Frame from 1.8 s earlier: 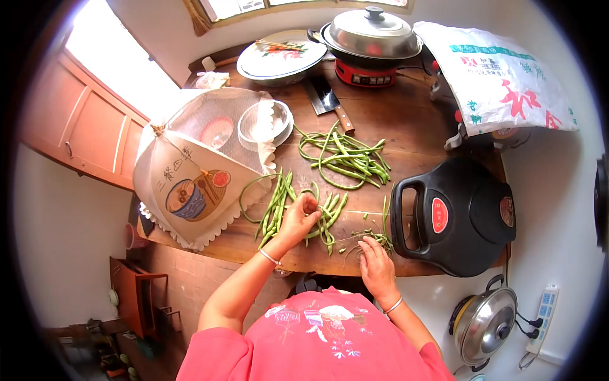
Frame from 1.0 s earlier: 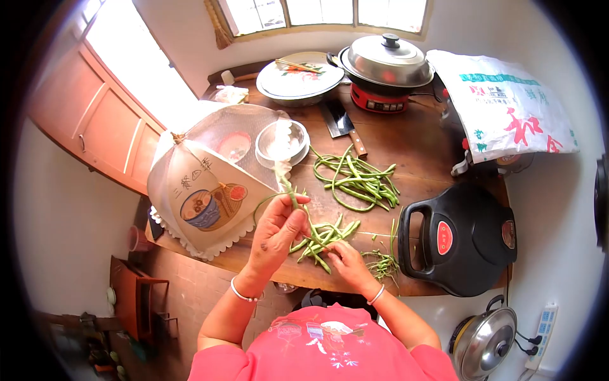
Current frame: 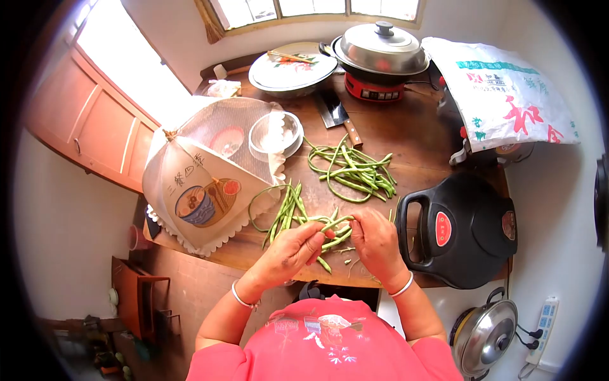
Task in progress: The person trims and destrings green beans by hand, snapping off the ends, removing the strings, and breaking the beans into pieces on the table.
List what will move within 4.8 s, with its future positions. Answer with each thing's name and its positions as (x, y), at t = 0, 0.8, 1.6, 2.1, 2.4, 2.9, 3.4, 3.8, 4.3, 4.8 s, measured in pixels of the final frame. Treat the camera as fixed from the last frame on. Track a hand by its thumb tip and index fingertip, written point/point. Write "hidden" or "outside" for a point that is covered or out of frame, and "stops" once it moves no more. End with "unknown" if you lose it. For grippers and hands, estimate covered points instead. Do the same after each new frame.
long curved green bean: (335, 223) (236, 174) (302, 211) (325, 223) (323, 224) (316, 240) (330, 247) (313, 230) (268, 188) (260, 193)
thick green bean: hidden (338, 228) (334, 232) (338, 240) (337, 237) (332, 247) (332, 256) (315, 248) (297, 223) (314, 216)
left hand: (323, 235)/(331, 239) (229, 192)/(251, 204) (196, 196)/(206, 197) (333, 246)/(329, 237) (329, 244)/(326, 236) (326, 250)/(327, 245) (332, 263)/(329, 254) (326, 240)/(329, 239) (272, 194)/(279, 196) (266, 202)/(272, 196)
right hand: (351, 224)/(353, 215) (365, 250)/(360, 238) (355, 228)/(357, 223) (346, 244)/(343, 233) (351, 244)/(346, 232) (350, 252)/(351, 248) (352, 258)/(352, 254) (350, 253)/(346, 258) (353, 257)/(351, 247) (345, 253)/(337, 256)

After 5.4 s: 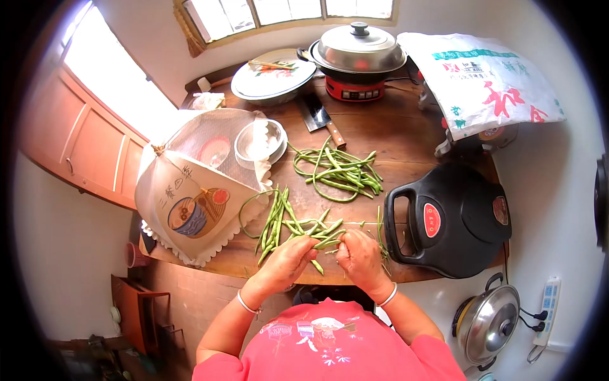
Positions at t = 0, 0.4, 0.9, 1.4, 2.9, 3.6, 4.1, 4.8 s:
long curved green bean: (246, 180) (245, 160) (246, 115) (361, 119) hidden hidden hidden hidden
thick green bean: (325, 243) (333, 238) (264, 152) (362, 127) hidden hidden hidden hidden
short green bean: hidden hidden hidden hidden (320, 232) (342, 241) (330, 244) (335, 244)
left hand: (315, 255)/(317, 247) (317, 245)/(321, 235) (231, 134)/(249, 122) (336, 127)/(346, 114) (315, 222)/(315, 218) (331, 247)/(334, 227) (318, 249)/(323, 240) (325, 252)/(330, 246)
right hand: (340, 245)/(342, 240) (349, 235)/(340, 241) (359, 259)/(356, 250) (362, 265)/(360, 256) (352, 255)/(350, 246) (352, 246)/(354, 237) (347, 256)/(346, 243) (340, 248)/(341, 246)

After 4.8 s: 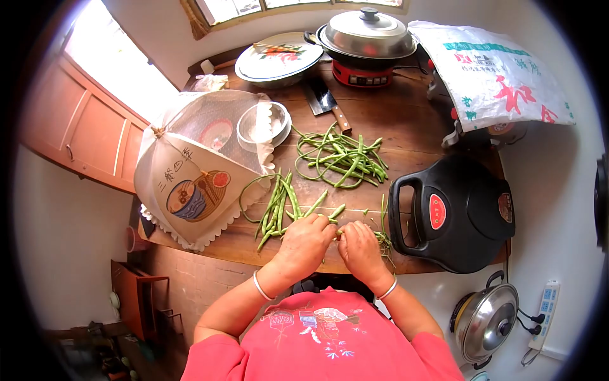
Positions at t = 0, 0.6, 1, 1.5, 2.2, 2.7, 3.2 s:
short green bean: (338, 231) (314, 207) (321, 209) (336, 235) (318, 164) hidden hidden
small green bean piece: hidden hidden hidden hidden hidden (372, 224) (350, 236)
left hand: (328, 240)/(332, 233) (304, 203)/(310, 196) (309, 202)/(309, 193) (328, 235)/(333, 227) (316, 173)/(315, 169) (348, 228)/(346, 221) (343, 242)/(342, 235)
right hand: (343, 236)/(344, 234) (361, 231)/(356, 234) (350, 232)/(339, 228) (343, 242)/(347, 240) (371, 233)/(365, 231) (372, 226)/(368, 222) (359, 233)/(356, 230)

